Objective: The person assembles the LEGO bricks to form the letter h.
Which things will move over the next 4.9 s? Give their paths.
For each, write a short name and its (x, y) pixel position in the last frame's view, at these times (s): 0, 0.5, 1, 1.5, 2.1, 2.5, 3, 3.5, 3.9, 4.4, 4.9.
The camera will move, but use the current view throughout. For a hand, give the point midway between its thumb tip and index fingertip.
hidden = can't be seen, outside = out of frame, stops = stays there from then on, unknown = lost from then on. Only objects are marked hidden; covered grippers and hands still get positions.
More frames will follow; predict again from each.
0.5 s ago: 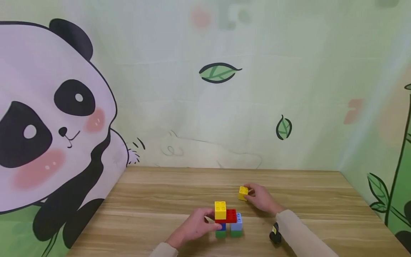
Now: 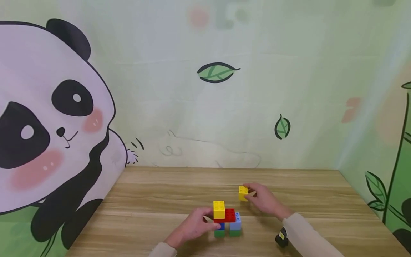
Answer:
yellow square brick: (243, 193) (241, 192) (236, 193) (229, 196) (221, 198) (220, 200) stops
right hand: (239, 187) (235, 185) (231, 186) (225, 189) (218, 192) (215, 195) stops

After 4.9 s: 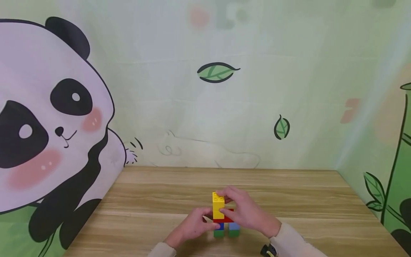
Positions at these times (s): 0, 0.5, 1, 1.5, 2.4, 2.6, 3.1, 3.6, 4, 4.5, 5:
yellow square brick: (218, 201) (219, 201) (219, 201) (219, 202) (221, 202) (221, 198) (220, 187) (219, 182) (220, 179) (219, 181) (220, 186)
multicolored brick structure: (226, 222) (226, 222) (226, 222) (226, 222) (228, 222) (229, 220) (228, 214) (228, 208) stops
left hand: (218, 214) (218, 212) (218, 213) (218, 213) (220, 214) (221, 213) (219, 205) (217, 199) (218, 200) (219, 202) (219, 205)
right hand: (214, 198) (214, 198) (214, 197) (214, 197) (231, 211) (232, 211) (230, 208) (227, 205) stops

